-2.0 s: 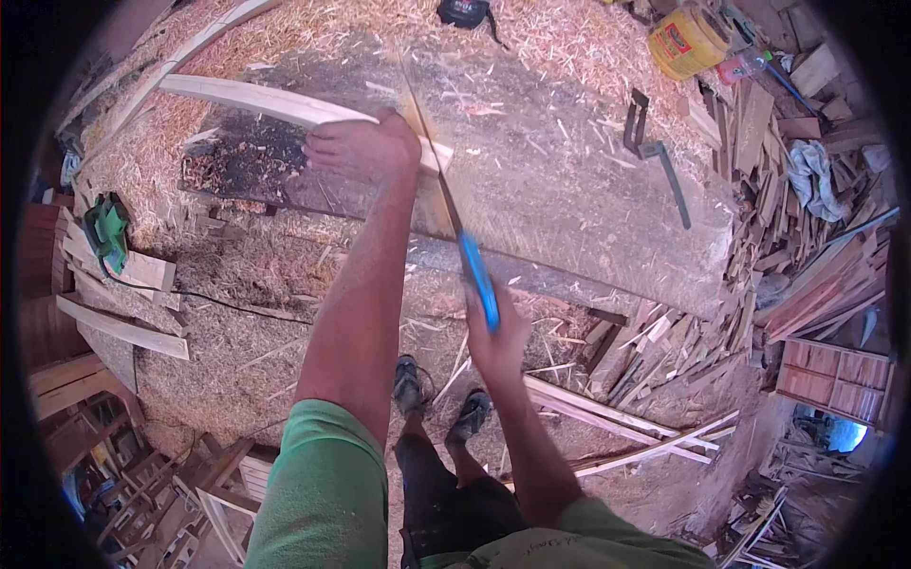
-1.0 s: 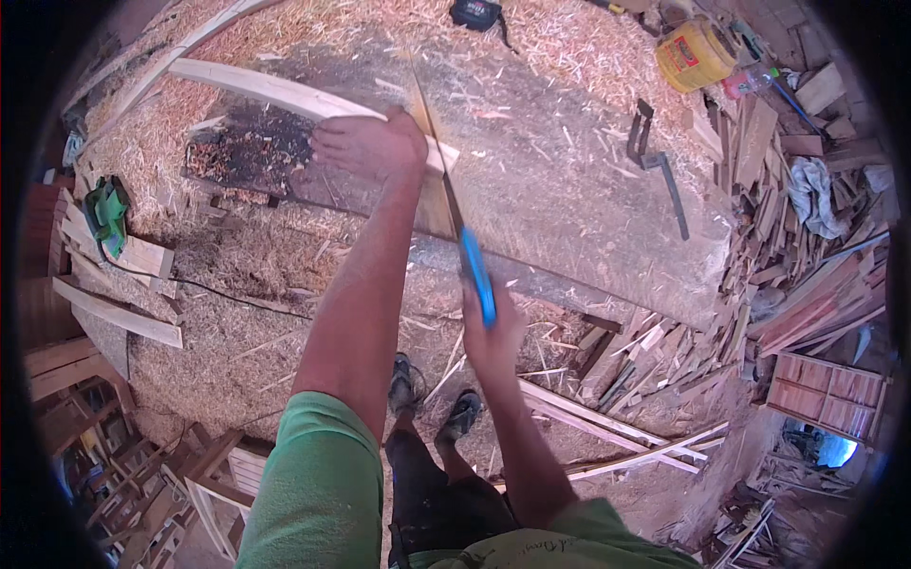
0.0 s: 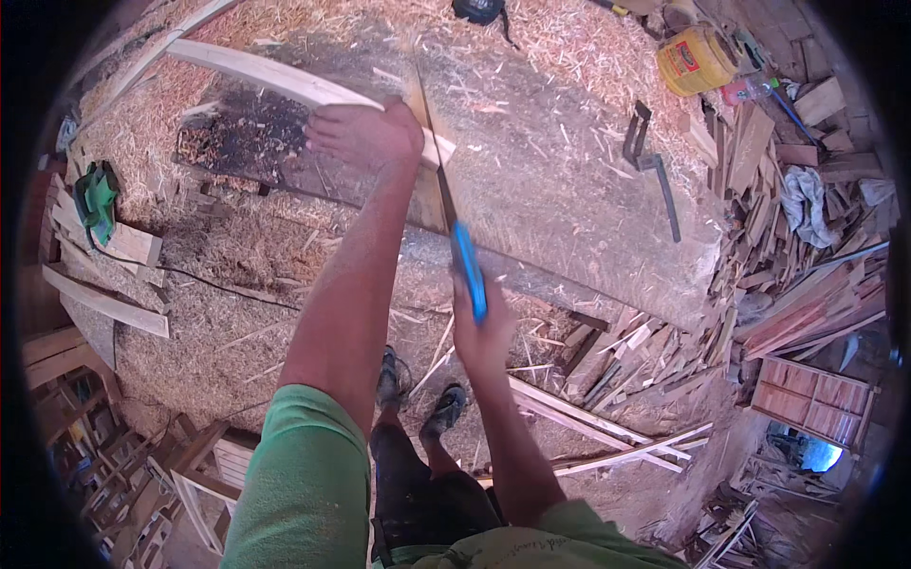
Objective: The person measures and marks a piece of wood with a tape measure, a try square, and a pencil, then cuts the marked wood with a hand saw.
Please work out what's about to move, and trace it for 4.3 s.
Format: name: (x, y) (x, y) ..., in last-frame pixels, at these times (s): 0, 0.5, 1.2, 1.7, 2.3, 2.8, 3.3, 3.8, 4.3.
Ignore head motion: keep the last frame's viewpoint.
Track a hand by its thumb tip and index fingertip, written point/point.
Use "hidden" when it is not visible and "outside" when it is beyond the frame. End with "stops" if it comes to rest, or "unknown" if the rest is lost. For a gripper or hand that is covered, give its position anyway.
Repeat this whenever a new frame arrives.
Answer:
long pale wooden strip: (310, 90) (323, 85) (302, 100) (300, 99) (291, 95) (277, 98) (364, 130) (396, 128) (399, 120)
hand saw with blue handle: (448, 205) (461, 214) (457, 255) (455, 270) (588, 323) (708, 258) (697, 195) (691, 187) (691, 187)
left hand: (392, 95)/(316, 110) (394, 97)/(318, 113) (375, 113)/(309, 122) (370, 115)/(313, 127) (367, 112)/(305, 122) (377, 129)/(313, 142) (470, 199)/(401, 203) (508, 204)/(463, 171) (482, 207)/(488, 156)
right hand: (463, 294)/(476, 269) (468, 302)/(480, 279) (462, 359)/(478, 331) (456, 375)/(469, 349) (540, 397)/(559, 376) (660, 332)/(682, 317) (653, 257)/(669, 226) (609, 275)/(614, 251) (574, 218)/(573, 203)

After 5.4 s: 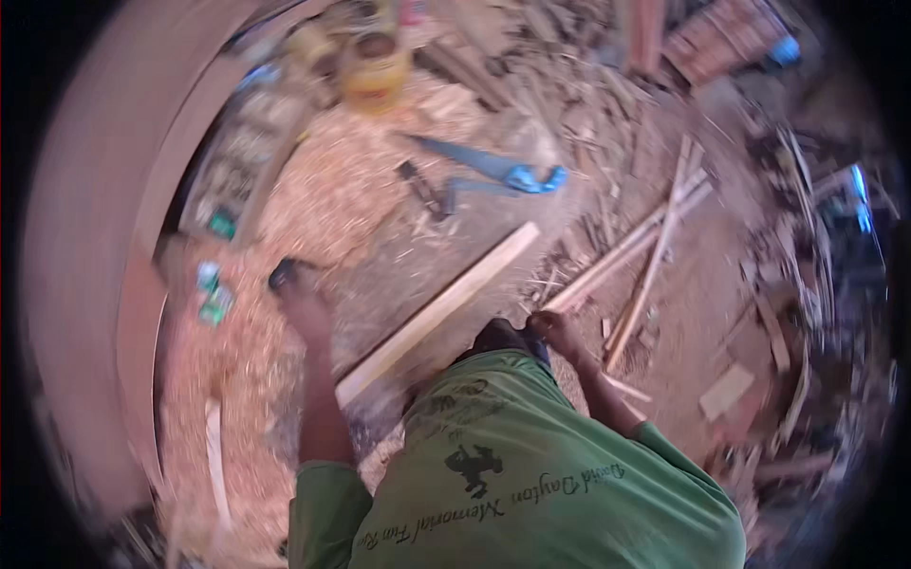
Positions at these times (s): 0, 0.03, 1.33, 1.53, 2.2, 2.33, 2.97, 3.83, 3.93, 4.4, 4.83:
black tape measure with green tape: (283, 275) (289, 267) (533, 334) (514, 338) (306, 415) (306, 412) (321, 390) (329, 380) (328, 385) (328, 383) (330, 373)
yellow pencil: hidden hidden hidden hidden hidden hidden hidden (775, 522) (642, 480) (429, 367) (424, 357)
left hand: (320, 285)/(294, 265) (316, 281)/(292, 258) (550, 341)/(520, 331) (513, 353)/(488, 340) (322, 414)/(307, 408) (319, 409)/(310, 401) (343, 386)/(339, 379) (347, 378)/(343, 368) (346, 380)/(343, 369) (343, 380)/(339, 368) (343, 371)/(343, 368)
right hand: (539, 316)/(536, 309) (538, 329)/(536, 323) (527, 324)/(519, 324) (539, 293)/(530, 287) (541, 222)/(539, 217) (545, 221)/(543, 215) (554, 210)/(562, 196) (692, 440)/(686, 401) (475, 406)/(456, 374) (420, 370)/(415, 361) (411, 359)/(404, 350)

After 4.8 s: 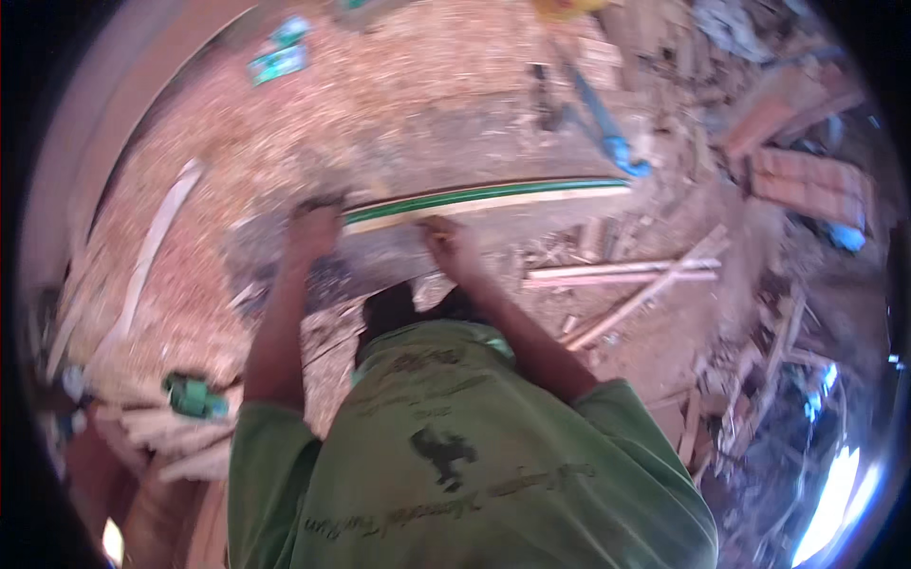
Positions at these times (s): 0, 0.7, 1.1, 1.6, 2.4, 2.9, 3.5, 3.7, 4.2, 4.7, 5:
black tape measure with green tape: (322, 215) (326, 214) (330, 213) (312, 228) (316, 227) (318, 248) stops
yellow pencil: (438, 238) hidden hidden hidden (395, 230) (381, 233) (379, 227) stops
left hand: (335, 220)/(333, 219) (322, 233)/(320, 227) (318, 238)/(315, 232) (332, 231)/(331, 223) (340, 230)/(337, 227) stops
right hand: (425, 234)/(421, 222) (622, 190)/(624, 188) (622, 191)/(621, 185) (630, 197)/(630, 194) (376, 222)/(367, 211) (369, 229)/(360, 215) stops

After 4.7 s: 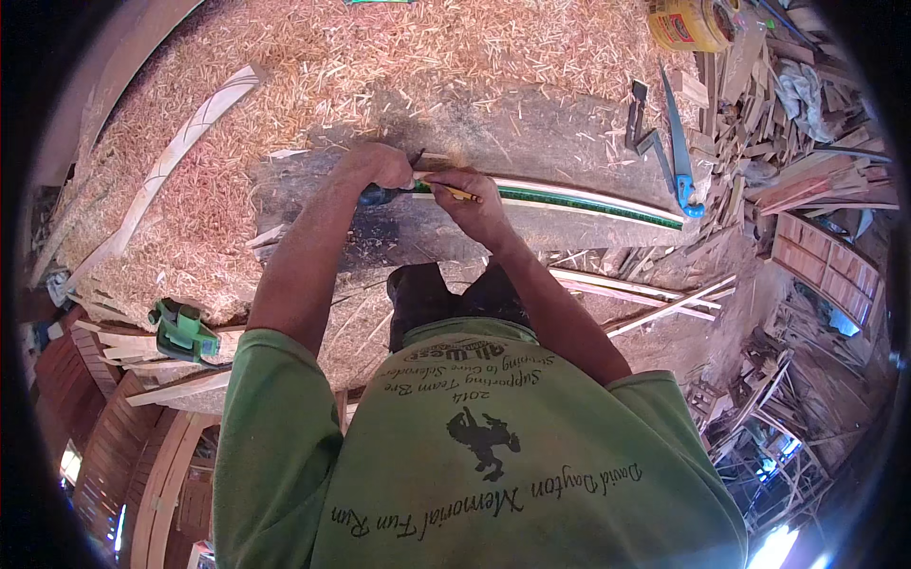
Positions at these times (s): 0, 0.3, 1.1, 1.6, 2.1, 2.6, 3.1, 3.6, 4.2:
long pale wooden strip: (555, 196) (555, 196) (555, 196) (555, 196) (555, 196) (555, 196) (555, 196) (575, 140) (438, 196)
black tape measure with green tape: (377, 192) (378, 191) (376, 193) (378, 195) (379, 209) (415, 121) (445, 83) stops
yellow pencil: (453, 191) (453, 191) (452, 190) (453, 190) (559, 254) (582, 358) hidden hidden (662, 152)
left hand: (403, 182)/(394, 175) (404, 183)/(394, 175) (402, 181)/(397, 178) (401, 182)/(395, 177) (400, 193)/(386, 192) (436, 98)/(423, 91) (507, 113)/(507, 83) (572, 171)/(564, 141) (400, 181)/(394, 185)
right hand: (435, 191)/(429, 179) (435, 191)/(429, 179) (436, 187)/(430, 177) (435, 186)/(428, 176) (544, 240)/(546, 226) (573, 338)/(570, 335) (604, 320)/(600, 316) (657, 189)/(662, 175) (641, 156)/(648, 144)

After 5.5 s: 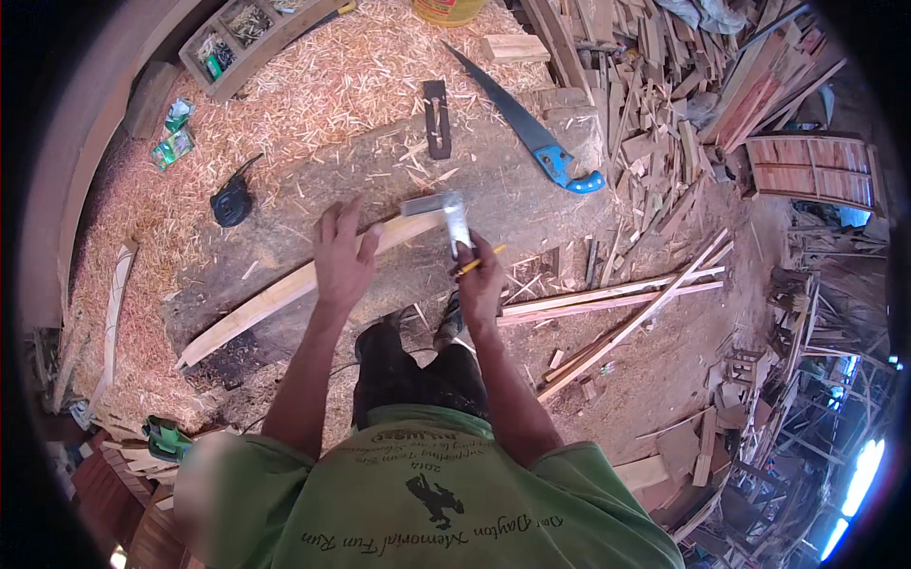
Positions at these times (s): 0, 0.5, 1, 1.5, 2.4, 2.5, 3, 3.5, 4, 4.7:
long pale wooden strip: (306, 279) (326, 263) (327, 264) (332, 263) (325, 268) (328, 267) (334, 283) stops
metal try square: (453, 219) (440, 215) (445, 226) (449, 225) (443, 222) (445, 222) (443, 257) (456, 257) stops
yellow pencil: (478, 260) (463, 241) (508, 262) (482, 245) (488, 259) (485, 232) (473, 227) (488, 242) (508, 272) (504, 278)
left hand: (376, 233)/(360, 199) (416, 203)/(403, 186) (417, 202)/(404, 184) (418, 203)/(408, 184) (420, 206)/(411, 186) (423, 208)/(413, 187) (433, 253)/(424, 231) (427, 231)/(418, 214) (428, 228)/(421, 206) (427, 228)/(423, 206)
right hand: (464, 244)/(468, 233) (444, 234)/(443, 223) (500, 246)/(496, 234) (480, 247)/(478, 227) (476, 249)/(469, 232) (475, 240)/(468, 222) (465, 242)/(458, 213) (477, 252)/(473, 228) (516, 275)/(506, 258) (502, 278)/(496, 263)

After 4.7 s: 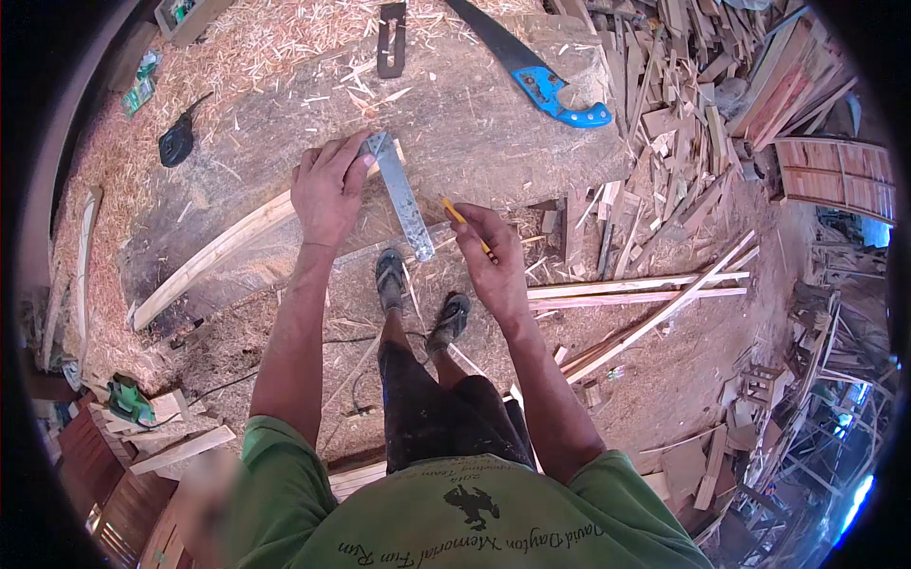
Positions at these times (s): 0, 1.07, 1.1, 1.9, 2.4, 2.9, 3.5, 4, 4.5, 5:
long pale wooden strip: (260, 220) (257, 226) (258, 225) (239, 201) (233, 200) (237, 195) stops
metal try square: (397, 186) (403, 187) (405, 189) (367, 181) (290, 157) (311, 141) stops
yellow pencil: (467, 228) (431, 150) (434, 150) (413, 153) (384, 147) stops
left hand: (370, 159)/(367, 133) (382, 170)/(379, 141) (382, 171)/(380, 141) (333, 171)/(333, 151) (324, 202)/(317, 169) (350, 196)/(349, 156) (347, 205)/(351, 160) stops
right hand: (463, 227)/(458, 209) (421, 172)/(403, 139) (424, 172)/(406, 138) (402, 166)/(393, 134) (376, 166)/(369, 135) stops

